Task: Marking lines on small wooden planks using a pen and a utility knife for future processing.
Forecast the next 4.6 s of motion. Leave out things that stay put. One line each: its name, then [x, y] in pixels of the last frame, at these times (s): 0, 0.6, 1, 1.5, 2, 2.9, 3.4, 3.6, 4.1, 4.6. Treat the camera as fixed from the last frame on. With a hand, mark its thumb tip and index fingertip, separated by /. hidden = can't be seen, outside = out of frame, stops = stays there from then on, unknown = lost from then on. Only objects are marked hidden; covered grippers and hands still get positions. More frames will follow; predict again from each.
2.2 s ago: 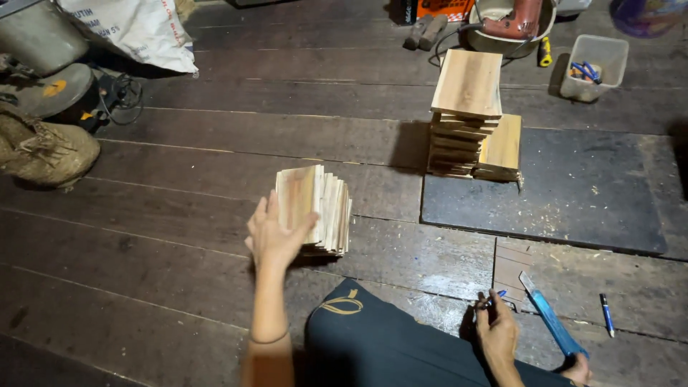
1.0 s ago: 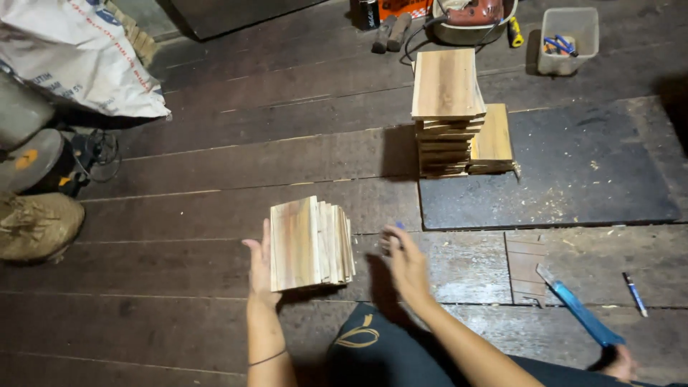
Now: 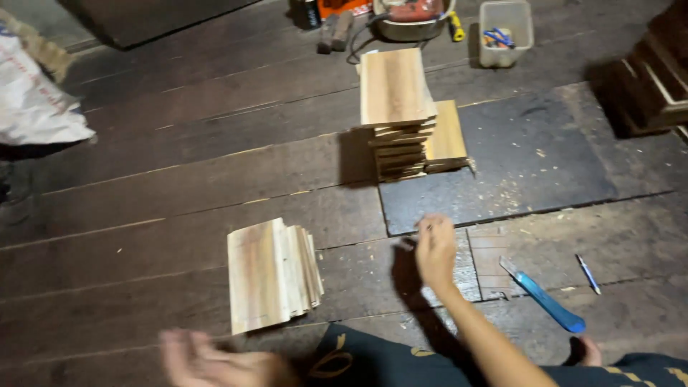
orange-streaked wooden plank: [445, 130] [444, 132] [471, 148] [469, 256] [421, 332] [373, 367] [372, 367] [372, 365] [367, 368] [396, 375]
left hand: [200, 358]/[174, 341] [428, 277]/[426, 266] [424, 282]/[420, 270] [415, 284]/[416, 271] [404, 335]/[395, 310] [350, 347]/[369, 344] [348, 353]/[367, 348] [350, 351]/[372, 333] [338, 362]/[362, 337] [333, 357]/[373, 325]
right hand: [422, 228]/[420, 227] [429, 164]/[460, 139] [479, 175]/[488, 160] [529, 283]/[492, 272] [471, 358]/[463, 328] outside outside outside outside outside

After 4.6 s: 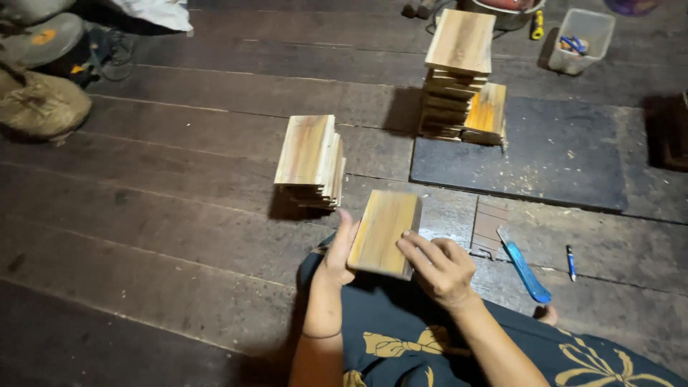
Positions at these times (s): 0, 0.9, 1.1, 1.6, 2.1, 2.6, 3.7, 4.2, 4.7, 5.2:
orange-streaked wooden plank: [385, 233] [435, 233] [438, 230] [440, 217] stops
brown lined template: [489, 228] [489, 228] [489, 228] [500, 224] [497, 229] [516, 214] [445, 211] [440, 222] stops
left hand: [342, 208]/[377, 212] [421, 232]/[414, 220] [430, 240]/[418, 219] [444, 254]/[430, 211] [438, 250]/[428, 205] [438, 252]/[428, 206] [421, 235]/[417, 206] [428, 234]/[425, 211] stops
right hand: [408, 250]/[399, 241] [452, 233]/[456, 231] [453, 236]/[459, 234] [476, 242]/[506, 231] [484, 239]/[517, 232] [499, 223]/[533, 218] [432, 221]/[459, 215] [445, 255]/[458, 246] [443, 255]/[453, 248] [444, 251]/[451, 244]

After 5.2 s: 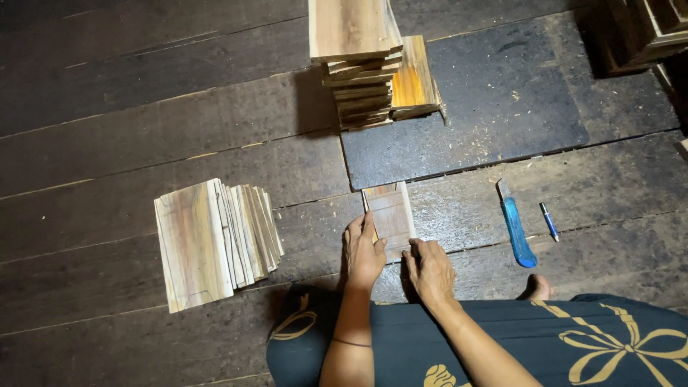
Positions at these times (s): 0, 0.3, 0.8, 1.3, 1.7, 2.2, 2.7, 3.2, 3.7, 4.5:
left hand: [384, 242]/[371, 214] [385, 241]/[371, 214] [384, 239]/[371, 211] [385, 240]/[371, 212] [385, 239]/[371, 211] [387, 239]/[372, 211] [387, 239]/[372, 211] [387, 240]/[371, 212] [387, 239]/[371, 212] [399, 249]/[385, 216]
right hand: [406, 254]/[411, 243] [404, 254]/[410, 241] [403, 252]/[409, 239] [401, 253]/[411, 238] [399, 253]/[409, 238] [401, 253]/[408, 239] [402, 252]/[408, 238] [401, 252]/[407, 239] [401, 252]/[407, 239] [421, 249]/[429, 229]

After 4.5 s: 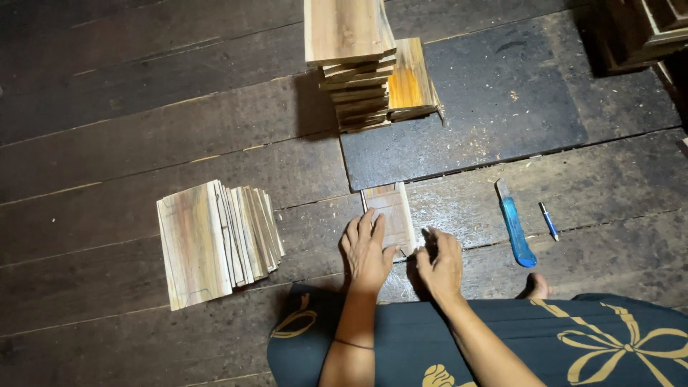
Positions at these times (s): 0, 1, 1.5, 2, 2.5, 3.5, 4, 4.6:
blue pen: hidden [436, 233] [424, 237] [408, 195] [407, 192] [417, 221] [425, 290] [408, 191]
right hand: [421, 250]/[429, 229] [452, 233]/[449, 230] [430, 245]/[428, 244] [415, 203]/[410, 195] [411, 207]/[410, 196] [422, 225]/[422, 224] [437, 295]/[433, 293] [413, 198]/[410, 196]

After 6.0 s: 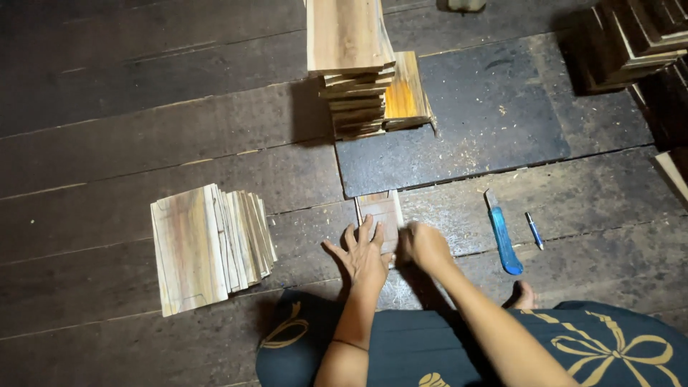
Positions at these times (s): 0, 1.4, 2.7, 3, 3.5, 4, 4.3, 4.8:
left hand: [392, 257]/[381, 228] [379, 222]/[388, 148] [379, 220]/[388, 147] [378, 218]/[388, 150] [379, 219]/[383, 150] [379, 222]/[384, 154] [379, 223]/[389, 159] [393, 261]/[380, 220]
right hand: [409, 237]/[408, 235] [354, 239]/[360, 236] [349, 234]/[353, 238] [382, 318]/[377, 311] [381, 288]/[380, 264] [349, 242]/[353, 244] [401, 320]/[397, 313] [416, 221]/[413, 216]

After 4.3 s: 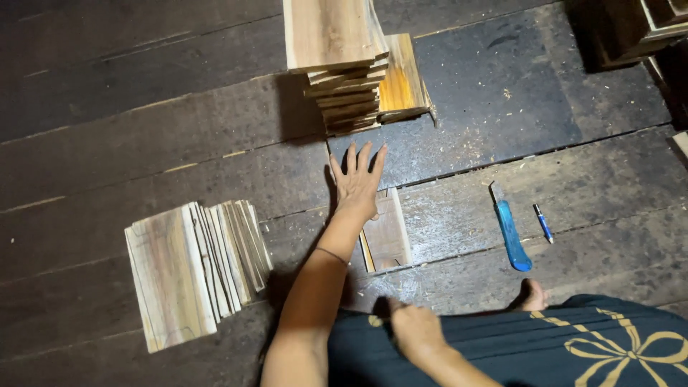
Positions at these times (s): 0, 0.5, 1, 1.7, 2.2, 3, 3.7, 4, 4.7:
blue pen: hidden [408, 210] [369, 196] hidden hidden [362, 186] [381, 244] [390, 272] [391, 276]
left hand: [375, 219]/[382, 149] [390, 259]/[375, 216] [391, 258]/[376, 228] [387, 257]/[375, 227] [384, 248]/[375, 228] [387, 254]/[376, 229] [380, 250]/[378, 218] stops
right hand: [400, 318]/[396, 310] [414, 217]/[410, 210] [376, 201]/[370, 198] [374, 200]/[372, 190] [376, 186]/[374, 186] [374, 192]/[371, 190] [418, 239]/[421, 232] [398, 285]/[395, 276] [394, 288]/[397, 290]

